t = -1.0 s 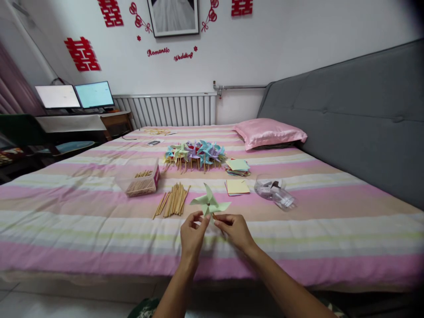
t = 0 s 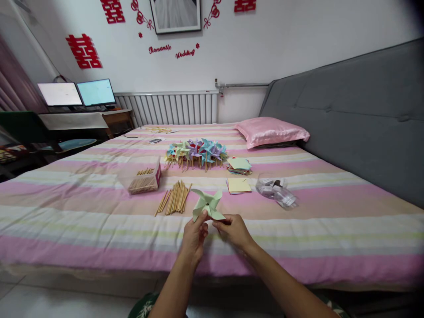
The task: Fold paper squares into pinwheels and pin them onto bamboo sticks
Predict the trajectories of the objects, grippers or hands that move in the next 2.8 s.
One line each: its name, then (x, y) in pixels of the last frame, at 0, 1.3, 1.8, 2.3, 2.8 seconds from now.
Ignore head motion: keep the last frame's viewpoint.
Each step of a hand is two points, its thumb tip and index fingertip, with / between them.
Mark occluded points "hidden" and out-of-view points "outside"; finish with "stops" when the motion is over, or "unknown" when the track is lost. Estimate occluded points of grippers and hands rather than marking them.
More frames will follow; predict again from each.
light green paper pinwheel on a bamboo stick: (208, 205) (203, 210) (202, 212) (195, 211) (198, 194)
left hand: (207, 210)/(207, 214) (206, 211)/(203, 209) (206, 211)/(203, 210) (197, 211)/(195, 209) (177, 207)/(180, 205)
right hand: (212, 223)/(212, 228) (211, 228)/(208, 226) (209, 231)/(207, 228) (207, 236)/(205, 234) (201, 222)/(202, 223)

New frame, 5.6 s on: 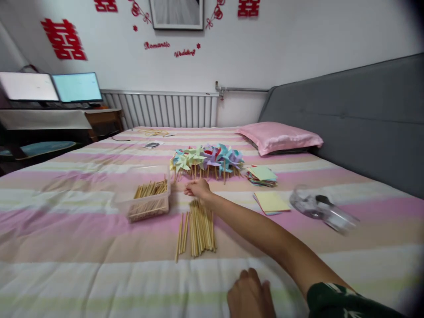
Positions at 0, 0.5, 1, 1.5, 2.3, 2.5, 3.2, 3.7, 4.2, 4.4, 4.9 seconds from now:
pale yellow paper square: (272, 201) (272, 201) (272, 201) (272, 201) (272, 201) (270, 196) (268, 188) (269, 191) (272, 189) (278, 187) (278, 188)
left hand: (260, 282)/(257, 280) (289, 252)/(275, 243) (300, 255)/(278, 234) unknown
right hand: (185, 184)/(185, 186) (327, 233)/(321, 228) (367, 245)/(359, 239) (365, 245)/(357, 240) (281, 192)/(282, 188) (275, 194)/(276, 187) (277, 187)/(275, 174) (278, 184)/(272, 179) (283, 179)/(280, 181) (288, 176)/(284, 178) (288, 176)/(284, 178)

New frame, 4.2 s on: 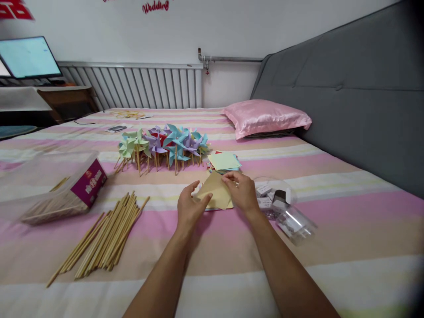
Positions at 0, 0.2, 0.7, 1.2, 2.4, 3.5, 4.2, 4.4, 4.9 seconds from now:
pale yellow paper square: (214, 189) (215, 188) (207, 192) (206, 195) (209, 191) (206, 193) (202, 195) stops
left hand: (210, 194)/(201, 182) (208, 189)/(205, 181) (195, 185)/(203, 181) (205, 190)/(206, 185) (190, 184)/(200, 185) (203, 190)/(206, 190) (181, 182)/(202, 186) (197, 188)/(204, 189) (200, 190)/(205, 190)
right hand: (224, 178)/(222, 179) (223, 176)/(223, 178) (218, 177)/(219, 178) (216, 184)/(218, 181) (224, 178)/(222, 178) (220, 186)/(219, 190) (221, 201)/(215, 201) (221, 201)/(215, 204) (213, 193)/(214, 194)

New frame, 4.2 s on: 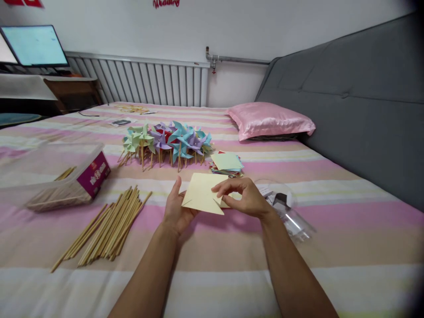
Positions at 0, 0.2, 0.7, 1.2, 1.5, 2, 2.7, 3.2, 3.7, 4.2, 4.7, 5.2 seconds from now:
left hand: (185, 178)/(206, 184) (200, 186)/(207, 186) (204, 187)/(208, 188) (206, 188)/(212, 191) (207, 189)/(212, 193) (211, 193)/(213, 192) (213, 198)/(214, 194) (208, 191)/(206, 185) stops
right hand: (224, 199)/(218, 198) (224, 199)/(218, 201) (217, 191)/(217, 192) (217, 190)/(219, 194) (216, 192)/(219, 195) (216, 192)/(221, 196) (215, 194)/(220, 197) (212, 192)/(216, 171) (213, 191)/(211, 185) stops

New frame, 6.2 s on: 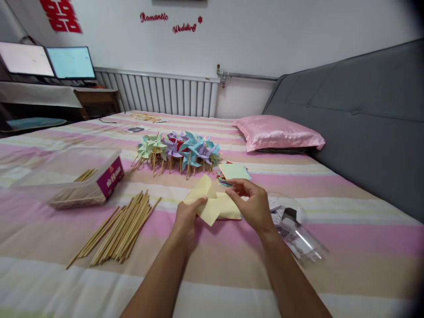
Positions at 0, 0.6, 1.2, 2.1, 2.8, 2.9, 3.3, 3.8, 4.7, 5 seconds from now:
pale yellow paper square: (209, 200) (206, 198) (205, 196) (209, 195) (208, 195) (208, 195) (207, 194) (210, 194) (223, 209) (223, 211)
left hand: (208, 197)/(205, 191) (207, 197)/(206, 192) (207, 195)/(206, 192) (210, 196)/(209, 195) (211, 197)/(210, 196) (210, 197)/(209, 195) (209, 195)/(207, 193) (212, 196)/(209, 193) (229, 209)/(227, 207) (226, 209)/(226, 206)
right hand: (227, 191)/(225, 183) (218, 209)/(211, 205) (210, 202)/(212, 204) (214, 196)/(216, 201) (213, 197)/(216, 202) (213, 197)/(218, 199) (209, 195)/(217, 188) (213, 194)/(214, 196) (225, 206)/(231, 209) (223, 207)/(228, 211)

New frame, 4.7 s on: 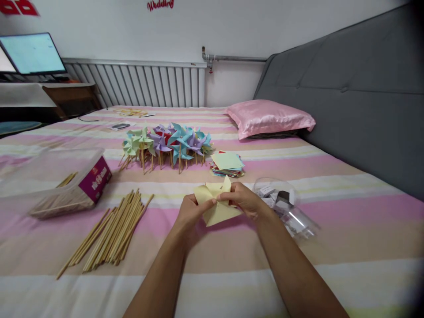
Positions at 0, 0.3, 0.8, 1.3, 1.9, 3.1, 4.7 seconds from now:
pale yellow paper square: (215, 201) (215, 203) (194, 191) (197, 192) (199, 191) (202, 188) (213, 201)
left hand: (220, 201)/(219, 198) (218, 201)/(218, 197) (193, 188)/(190, 186) (197, 190)/(196, 186) (198, 190)/(197, 188) (204, 190)/(202, 190) (206, 196)/(205, 201)
right hand: (217, 198)/(223, 200) (215, 199)/(221, 203) (215, 193)/(212, 185) (206, 206)/(202, 201) (202, 197)/(204, 198) (206, 190)/(208, 193) (216, 200)/(224, 199)

